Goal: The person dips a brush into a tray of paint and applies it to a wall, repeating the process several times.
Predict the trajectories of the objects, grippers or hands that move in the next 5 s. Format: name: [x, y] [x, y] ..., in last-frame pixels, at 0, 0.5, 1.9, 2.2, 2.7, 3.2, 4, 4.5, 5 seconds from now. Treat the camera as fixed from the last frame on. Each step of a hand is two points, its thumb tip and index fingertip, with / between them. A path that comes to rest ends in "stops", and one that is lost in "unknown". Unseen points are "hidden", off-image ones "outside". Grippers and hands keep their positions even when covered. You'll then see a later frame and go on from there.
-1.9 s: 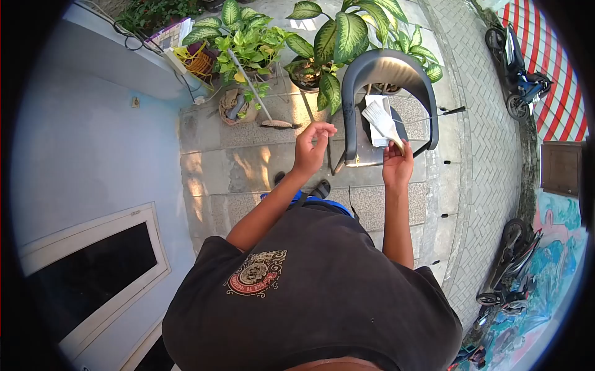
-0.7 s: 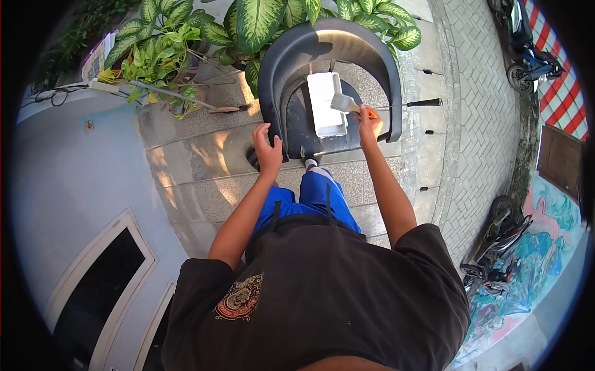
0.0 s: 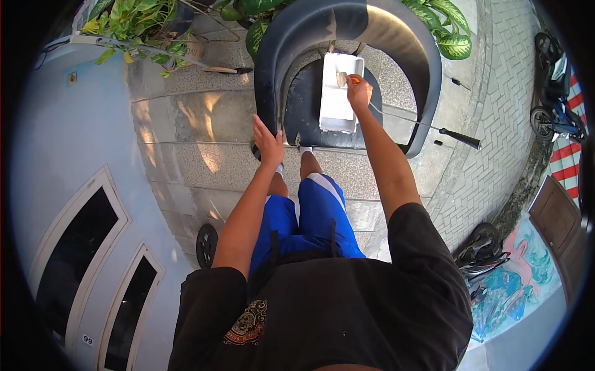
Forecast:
paintbrush with orange-tipped wooden handle: [347, 79] [342, 90] [175, 111] [91, 136] [65, 133] [40, 133] [47, 119] [47, 106] [54, 104]
left hand: [280, 132]/[253, 116] [279, 137]/[254, 115] [141, 195]/[137, 188] [96, 219]/[94, 215] [75, 210]/[73, 207] [58, 195]/[57, 190] [44, 177]/[43, 173] [43, 166]/[43, 162] [42, 160]/[43, 156]
right hand: [346, 77]/[348, 80] [341, 100]/[340, 93] [207, 128]/[198, 124] [105, 141]/[101, 140] [66, 128]/[68, 127] [39, 126]/[42, 124] [47, 114]/[50, 112] [49, 101]/[51, 100] [54, 100]/[56, 99]

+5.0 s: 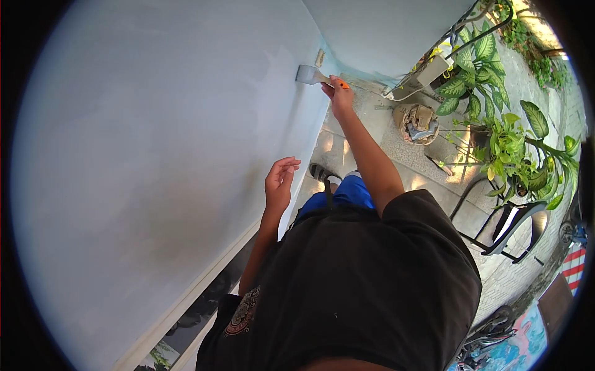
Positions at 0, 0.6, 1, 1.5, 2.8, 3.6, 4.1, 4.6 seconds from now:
paintbrush with orange-tipped wooden handle: [318, 78] [315, 81] [306, 75] [317, 72] [319, 93] [322, 95] [280, 56] [322, 82]
right hand: [333, 77]/[330, 77] [330, 83]/[327, 82] [324, 76]/[322, 75] [332, 74]/[330, 73] [331, 93]/[330, 92] [331, 94]/[329, 93] [315, 59]/[309, 57] [334, 81]/[333, 81]

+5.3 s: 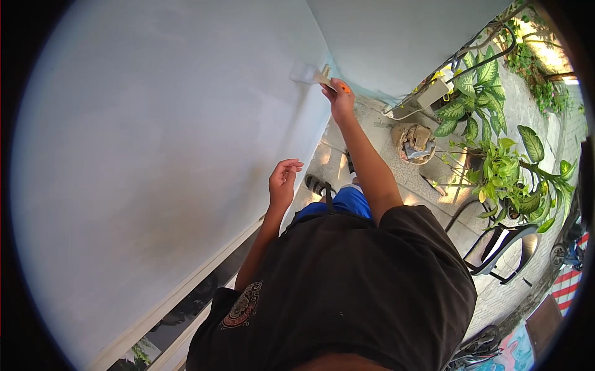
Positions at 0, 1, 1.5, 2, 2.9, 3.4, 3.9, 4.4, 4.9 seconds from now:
paintbrush with orange-tipped wooden handle: [317, 77] [322, 83] [300, 55] [325, 97] [317, 99] [275, 76] [318, 108] [285, 71] [324, 98]
right hand: [335, 80]/[332, 78] [339, 84]/[336, 84] [327, 56]/[322, 55] [336, 95]/[334, 95] [331, 98]/[328, 98] [313, 81]/[302, 78] [329, 107]/[326, 107] [319, 78]/[311, 74] [333, 97]/[331, 97]

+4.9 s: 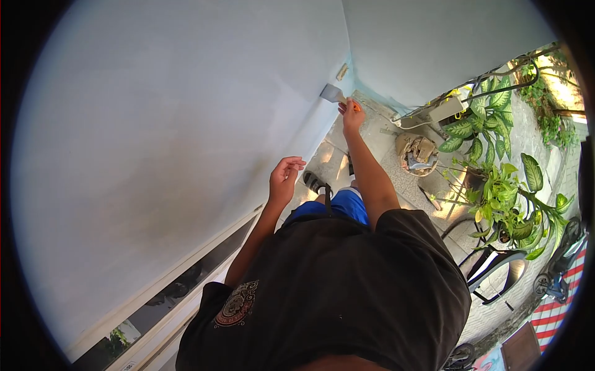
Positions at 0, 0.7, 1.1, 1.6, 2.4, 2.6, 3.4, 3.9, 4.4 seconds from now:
paintbrush with orange-tipped wooden handle: [339, 96] [335, 65] [346, 84] [337, 56] [332, 81] [309, 70] [314, 81] [334, 117] [384, 192]
left hand: [297, 165]/[301, 160] [303, 165]/[306, 159] [306, 167]/[310, 161] [314, 163]/[317, 157] [312, 168]/[315, 162] [313, 165]/[316, 159] [301, 177]/[304, 170] [286, 210]/[289, 203] [349, 272]/[352, 264]
right hand: [349, 97]/[347, 97] [355, 71]/[348, 70] [356, 84]/[354, 85] [362, 65]/[353, 62] [345, 86]/[341, 84] [340, 79]/[330, 76] [337, 85]/[330, 84] [344, 115]/[342, 113] [406, 210]/[402, 200]

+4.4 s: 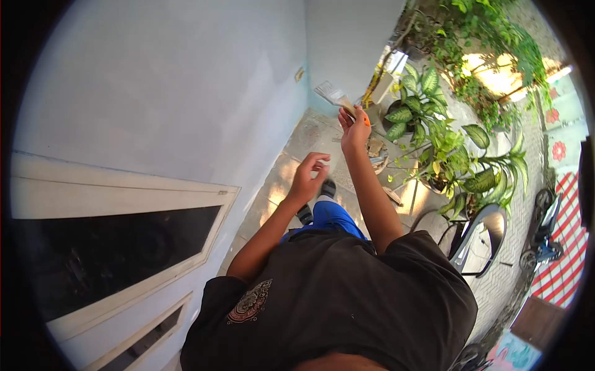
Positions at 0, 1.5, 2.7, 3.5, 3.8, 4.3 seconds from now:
paintbrush with orange-tipped wooden handle: [340, 99] [504, 294] [495, 247] [474, 234] stops
left hand: [327, 169]/[328, 158] [511, 254]/[511, 254] [469, 246]/[469, 233] [464, 244]/[468, 234] stops
right hand: [361, 109]/[356, 107] [502, 303]/[501, 302] [496, 249]/[497, 248] [475, 234]/[475, 233] stops

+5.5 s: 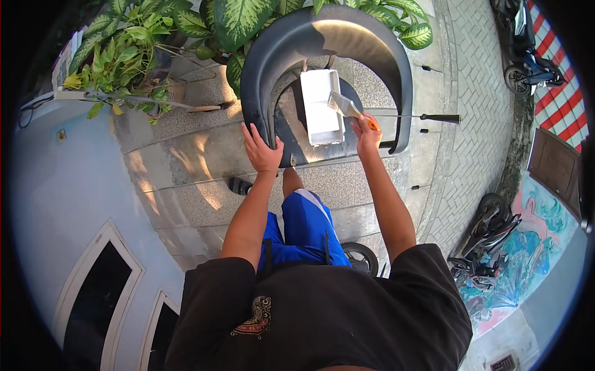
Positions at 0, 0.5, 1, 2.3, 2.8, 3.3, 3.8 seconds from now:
paintbrush with orange-tipped wooden handle: [351, 110] [263, 139] [94, 231] [36, 200] [41, 194] [55, 178] [46, 186]
left hand: [272, 139]/[250, 124] [192, 195]/[187, 186] [110, 297]/[108, 292] [54, 267]/[52, 263] [44, 248]/[43, 245] [50, 238]/[49, 235] [50, 236]/[50, 233]
right hand: [359, 117]/[361, 113] [294, 156]/[291, 147] [107, 239]/[103, 231] [36, 198]/[38, 193] [41, 192]/[42, 188] [56, 176]/[57, 174] [47, 184]/[47, 182]

